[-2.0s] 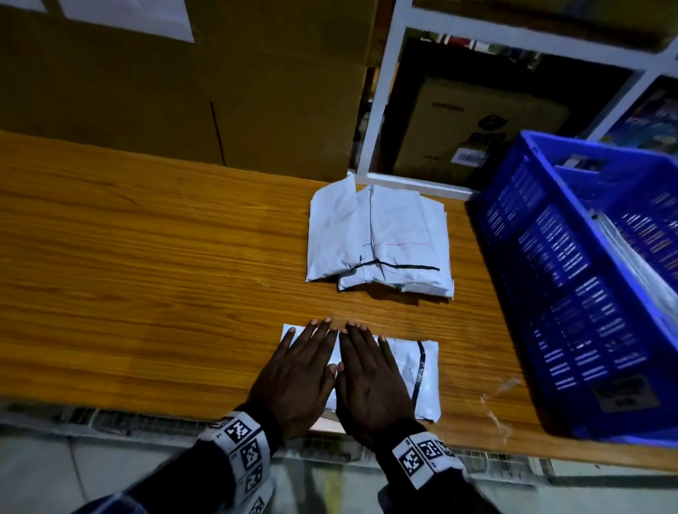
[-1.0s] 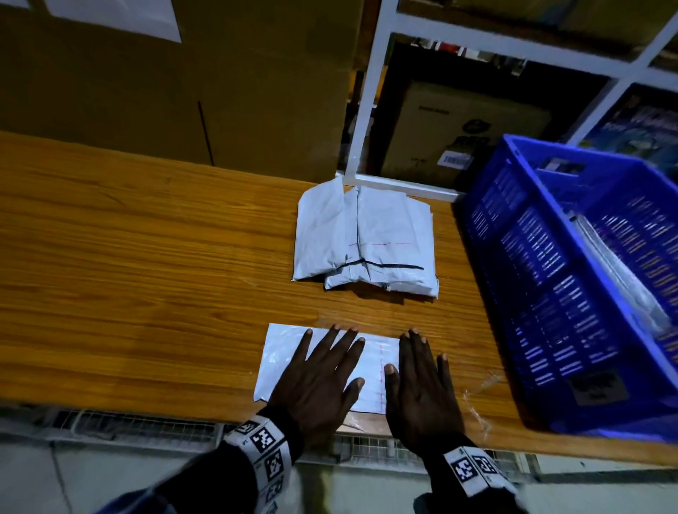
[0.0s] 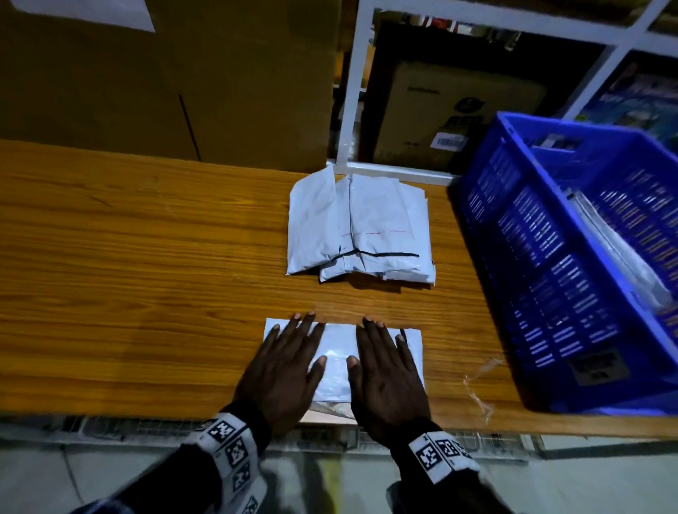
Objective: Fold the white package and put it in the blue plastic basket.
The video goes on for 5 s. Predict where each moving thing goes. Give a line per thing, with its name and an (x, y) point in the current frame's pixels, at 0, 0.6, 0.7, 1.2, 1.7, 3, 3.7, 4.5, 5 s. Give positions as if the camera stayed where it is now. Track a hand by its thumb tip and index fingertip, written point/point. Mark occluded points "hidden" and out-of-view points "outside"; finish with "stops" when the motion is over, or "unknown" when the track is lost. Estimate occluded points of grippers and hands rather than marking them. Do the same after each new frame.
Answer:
left hand: (319, 358)/(317, 326) (334, 361)/(332, 334) (334, 364)/(330, 334) (297, 342)/(289, 319) (308, 363)/(309, 308) (300, 351)/(303, 330) (320, 348)/(322, 333) (345, 355)/(342, 330) (364, 354)/(359, 333)
right hand: (356, 359)/(361, 329) (347, 360)/(350, 339) (348, 361)/(354, 335) (387, 371)/(386, 344) (384, 365)/(377, 322) (310, 357)/(313, 330) (336, 354)/(342, 333) (357, 364)/(367, 333) (382, 351)/(388, 334)

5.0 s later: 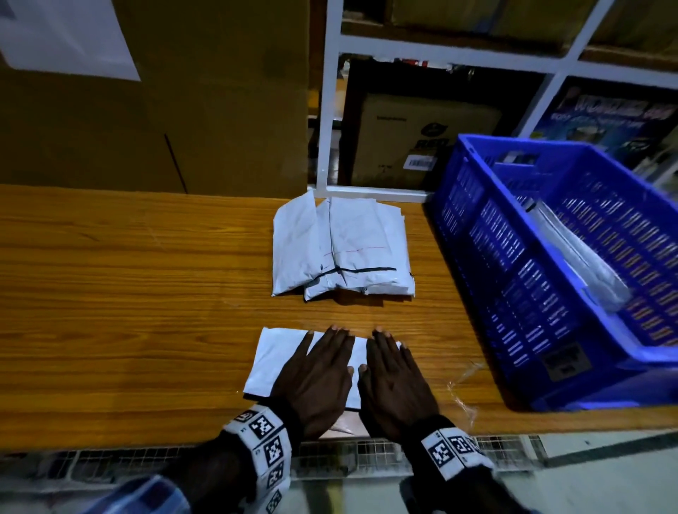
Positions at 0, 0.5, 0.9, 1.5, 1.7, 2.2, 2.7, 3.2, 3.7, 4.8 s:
left hand: (349, 367)/(345, 348) (352, 374)/(349, 348) (314, 362)/(313, 341) (313, 369)/(315, 340) (312, 370)/(312, 343) (335, 374)/(333, 347) (319, 356)/(316, 338) (304, 366)/(307, 339) (325, 375)/(327, 347) (256, 359)/(285, 339)
right hand: (366, 362)/(373, 347) (367, 369)/(375, 344) (327, 367)/(334, 341) (337, 369)/(348, 342) (374, 370)/(387, 336) (377, 372)/(389, 341) (335, 360)/(339, 336) (354, 368)/(359, 341) (338, 371)/(342, 351) (389, 407)/(384, 373)

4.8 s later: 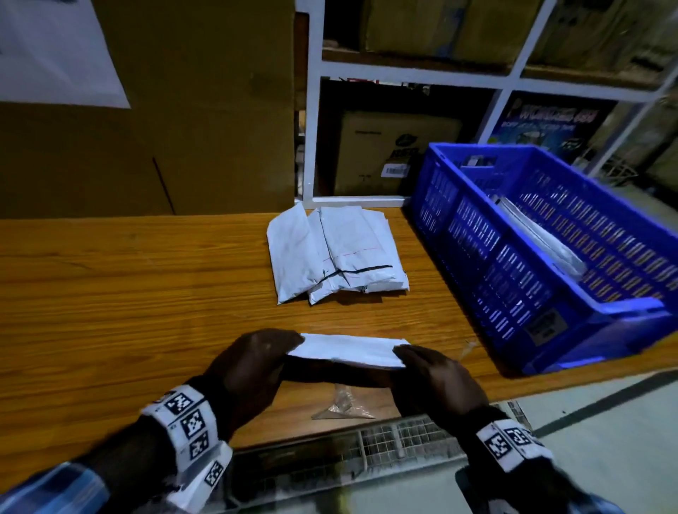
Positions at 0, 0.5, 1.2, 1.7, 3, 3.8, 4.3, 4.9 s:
white plastic mailer package: (345, 352) (448, 267) outside (637, 162) (532, 247) (551, 236) stops
left hand: (278, 361)/(304, 339) (382, 235)/(394, 227) (645, 95)/(661, 86) (596, 116)/(605, 109) (518, 209)/(512, 210) (572, 150)/(570, 141) (378, 304)/(367, 275) (285, 366)/(262, 348)
right hand: (407, 387)/(395, 360) (547, 316)/(533, 298) outside outside (567, 261)/(566, 256) (630, 161)/(617, 151) (468, 231)/(454, 214) (303, 260)/(316, 245)

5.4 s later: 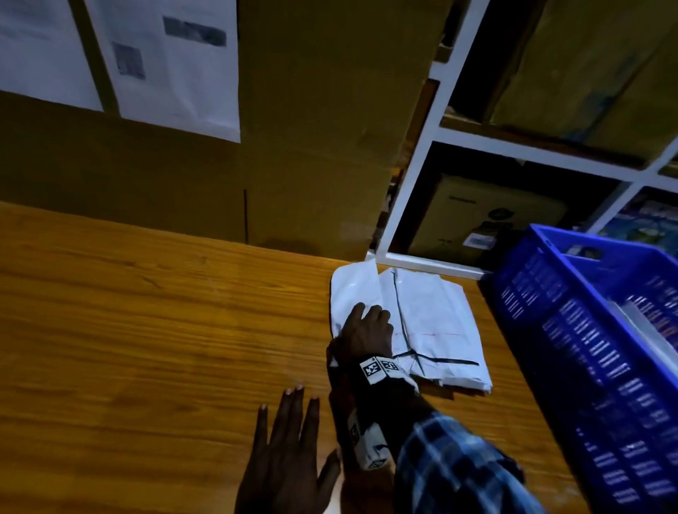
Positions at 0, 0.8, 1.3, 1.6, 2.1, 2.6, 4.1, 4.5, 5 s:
white plastic mailer package: (355, 302) (410, 476) (428, 474) (425, 474) (421, 471) (426, 474) (422, 471) (418, 469) (415, 471)
right hand: (335, 353)/(364, 317) (429, 490)/(418, 453) (464, 465)/(452, 434) (459, 468)/(450, 427) (453, 471)/(450, 428) (453, 463)/(439, 426) (386, 475)/(385, 430) (415, 460)/(412, 427) (437, 456)/(431, 434)

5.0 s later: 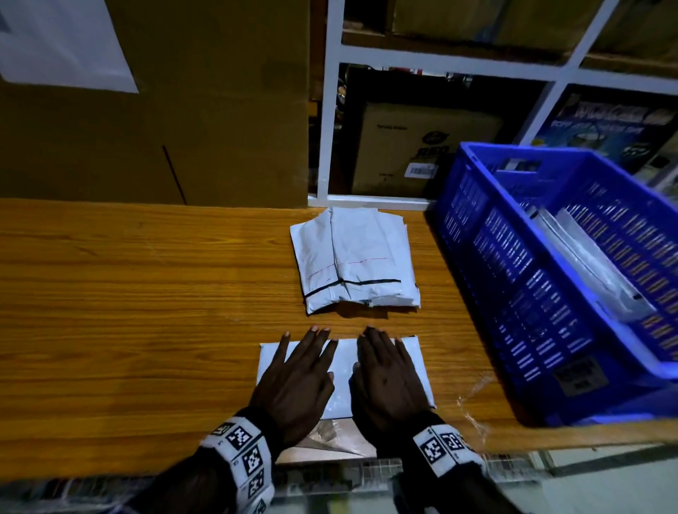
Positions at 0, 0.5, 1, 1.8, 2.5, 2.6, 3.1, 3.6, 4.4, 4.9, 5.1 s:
left hand: (330, 375)/(332, 348) (353, 379)/(352, 352) (371, 379)/(371, 348) (330, 385)/(330, 352) (357, 380)/(350, 354) (369, 379)/(364, 351) (303, 376)/(297, 345) (334, 380)/(334, 353) (335, 384)/(336, 358) (271, 378)/(265, 338) (328, 374)/(325, 346)
right hand: (359, 363)/(364, 349) (368, 371)/(376, 346) (386, 368)/(386, 339) (342, 380)/(344, 353) (385, 367)/(391, 341) (386, 367)/(392, 342) (382, 369)/(387, 338) (347, 380)/(347, 354) (349, 383)/(351, 359) (396, 375)/(405, 341) (346, 377)/(349, 351)

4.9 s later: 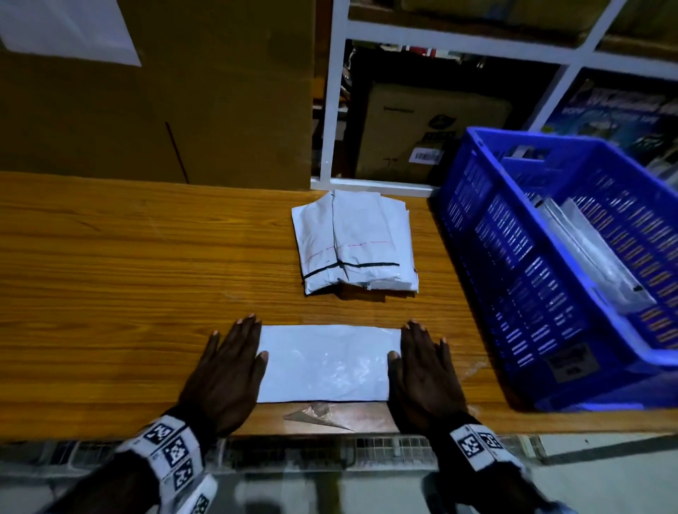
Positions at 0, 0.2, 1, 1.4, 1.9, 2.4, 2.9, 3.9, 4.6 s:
white plastic mailer package: (333, 364) (337, 363) (330, 364) (323, 363) (316, 358) (326, 367) (326, 366) (323, 366) (319, 365)
left hand: (267, 353)/(263, 315) (323, 352)/(322, 326) (292, 345)/(287, 330) (300, 365)/(297, 308) (266, 386)/(277, 365) (271, 368)/(264, 327) (272, 372)/(269, 345) (314, 361)/(312, 341) (344, 363)/(342, 338)
right hand: (390, 356)/(401, 324) (341, 356)/(345, 332) (379, 367)/(385, 331) (373, 369)/(366, 317) (363, 391)/(368, 380) (292, 384)/(295, 352) (289, 380)/(290, 346) (335, 355)/(343, 339) (362, 346)/(365, 330)

